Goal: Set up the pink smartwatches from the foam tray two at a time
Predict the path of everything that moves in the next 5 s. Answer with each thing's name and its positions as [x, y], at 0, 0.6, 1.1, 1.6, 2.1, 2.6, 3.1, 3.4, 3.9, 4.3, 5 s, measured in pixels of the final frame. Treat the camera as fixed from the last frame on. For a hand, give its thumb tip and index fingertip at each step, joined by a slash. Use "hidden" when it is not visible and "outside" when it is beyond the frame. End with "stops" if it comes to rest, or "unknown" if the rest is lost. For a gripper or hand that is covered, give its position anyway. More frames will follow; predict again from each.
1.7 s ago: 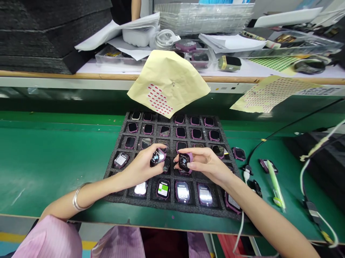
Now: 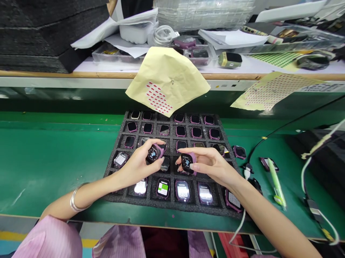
pink smartwatch: [155, 153] [160, 156] [160, 156] [157, 161] [158, 161] [157, 160] [157, 162] [157, 160] [156, 159] [160, 157] [161, 158]
pink smartwatch: [188, 163] [185, 158] [186, 159] [184, 169] [184, 169] [185, 169] [186, 169] [186, 168] [187, 168] [183, 163] [184, 161]
left hand: [162, 159]/[165, 145] [161, 159]/[166, 147] [166, 163]/[167, 148] [164, 167]/[168, 155] [164, 167]/[169, 154] [163, 166]/[168, 153] [163, 167]/[168, 154] [163, 166]/[168, 153] [163, 166]/[167, 152] stops
right hand: [189, 165]/[178, 149] [188, 160]/[178, 143] [189, 160]/[179, 142] [187, 175]/[177, 158] [186, 174]/[177, 157] [186, 175]/[176, 157] [187, 173]/[177, 157] [187, 173]/[178, 157] [188, 171]/[178, 156] [186, 161]/[174, 148] [185, 162]/[178, 145]

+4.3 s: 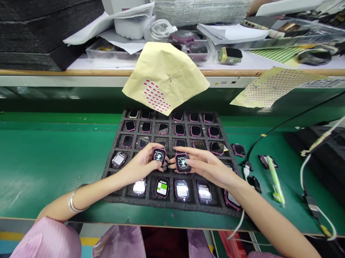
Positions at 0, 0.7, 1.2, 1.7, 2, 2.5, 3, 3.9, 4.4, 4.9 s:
pink smartwatch: [158, 156] [160, 157] [158, 161] [150, 175] [150, 175] [145, 182] [146, 156] [148, 163] stops
pink smartwatch: [182, 163] [183, 160] [184, 160] [246, 210] [285, 214] [241, 168] [180, 154] [174, 166] [173, 168] [174, 170]
black foam tray: [170, 156] [170, 156] [170, 156] [170, 156] [170, 156] [164, 174] [165, 170] stops
left hand: [163, 163]/[165, 147] [162, 163]/[165, 149] [162, 167]/[168, 154] [152, 177]/[157, 172] [151, 180]/[157, 175] [147, 189]/[154, 177] [154, 161]/[156, 147] [155, 169]/[159, 154] stops
right hand: [185, 161]/[173, 147] [184, 161]/[176, 144] [183, 162]/[176, 145] [245, 220]/[234, 189] [278, 224]/[267, 199] [238, 176]/[230, 153] [182, 156]/[172, 142] [179, 171]/[169, 155] [175, 171]/[169, 157] [176, 173]/[169, 159]

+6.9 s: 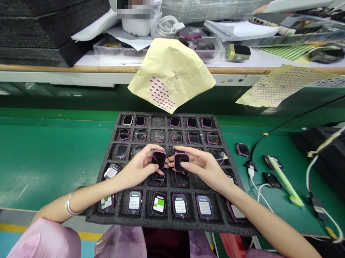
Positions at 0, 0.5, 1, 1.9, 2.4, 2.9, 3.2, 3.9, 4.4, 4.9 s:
pink smartwatch: [181, 161] [179, 168] [181, 169] [182, 169] [182, 169] [182, 169] [183, 169] [182, 161] [182, 162] [185, 164]
left hand: [160, 166]/[164, 151] [161, 167]/[164, 156] [162, 166]/[165, 152] [159, 166]/[164, 154] [160, 167]/[164, 156] [159, 165]/[163, 154] [157, 163]/[162, 154] [159, 163]/[165, 148] [160, 165]/[166, 150] [165, 161]/[166, 152]
right hand: [182, 164]/[175, 147] [182, 173]/[173, 156] [184, 175]/[174, 158] [184, 174]/[175, 158] [183, 174]/[175, 159] [183, 174]/[175, 158] [185, 175]/[177, 159] [184, 163]/[174, 147] [182, 163]/[175, 147] [186, 178]/[175, 148]

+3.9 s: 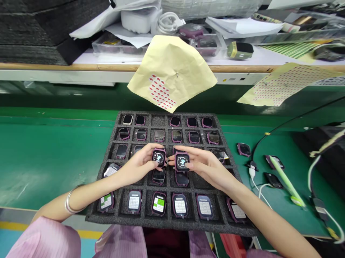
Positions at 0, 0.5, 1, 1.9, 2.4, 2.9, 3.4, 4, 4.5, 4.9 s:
pink smartwatch: [158, 158] [160, 159] [160, 161] [152, 166] [156, 168] [153, 161] [154, 160] [154, 160] [153, 163] [152, 164]
pink smartwatch: [182, 161] [182, 162] [185, 164] hidden hidden [200, 182] stops
pink smartwatch: [182, 179] [182, 179] [182, 179] [179, 178] [178, 180] [171, 162] [177, 163] [181, 170] [179, 170] [178, 172]
left hand: [159, 163]/[165, 148] [160, 165]/[166, 149] [166, 161]/[167, 152] [157, 173]/[159, 156] [163, 176]/[165, 157] [159, 168]/[161, 151] [161, 167]/[162, 151] [160, 167]/[162, 150] [162, 171]/[164, 153] [158, 170]/[164, 158]
right hand: [184, 163]/[175, 147] [182, 164]/[175, 147] [187, 178]/[175, 147] [181, 173]/[178, 171] [175, 179]/[174, 175] [178, 151]/[169, 145] [180, 162]/[170, 143] [190, 174]/[177, 153] [186, 172]/[173, 153] [184, 173]/[173, 155]

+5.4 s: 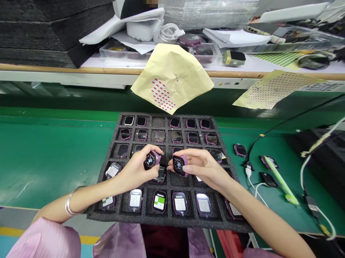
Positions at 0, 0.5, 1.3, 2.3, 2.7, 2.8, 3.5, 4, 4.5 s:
pink smartwatch: [151, 160] [151, 159] [149, 157] [158, 159] [158, 159] [157, 159] [155, 159] [153, 160] [152, 161]
left hand: [157, 164]/[162, 153] [156, 164]/[161, 152] [156, 162]/[160, 151] [159, 163]/[164, 149] [162, 162]/[165, 150] [163, 160]/[164, 150] [161, 165]/[163, 150] [163, 168]/[164, 151] [158, 167]/[164, 154]
right hand: [183, 168]/[175, 153] [183, 168]/[175, 154] [187, 172]/[178, 156] [181, 161]/[174, 149] [182, 161]/[173, 146] [182, 160]/[173, 146] [183, 160]/[173, 146] [186, 167]/[175, 153] [185, 172]/[177, 158]

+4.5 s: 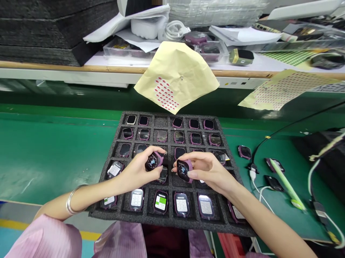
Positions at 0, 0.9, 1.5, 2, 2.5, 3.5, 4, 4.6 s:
pink smartwatch: [154, 161] [151, 158] [150, 155] [158, 156] [160, 160] [158, 159] [158, 160] [147, 156]
pink smartwatch: [184, 170] [184, 170] [188, 168] [181, 162] [184, 164] [184, 166] [178, 171] hidden
left hand: [160, 167]/[166, 154] [157, 162]/[162, 151] [158, 160]/[162, 147] [161, 166]/[165, 146] [160, 165]/[165, 149] [164, 158]/[165, 151] [164, 157]/[165, 151] [155, 163]/[155, 145]
right hand: [188, 174]/[179, 159] [185, 173]/[178, 159] [191, 173]/[183, 157] [187, 159]/[175, 148] [185, 164]/[177, 147] [183, 178]/[176, 150] [177, 181]/[170, 161] [154, 179]/[155, 173]

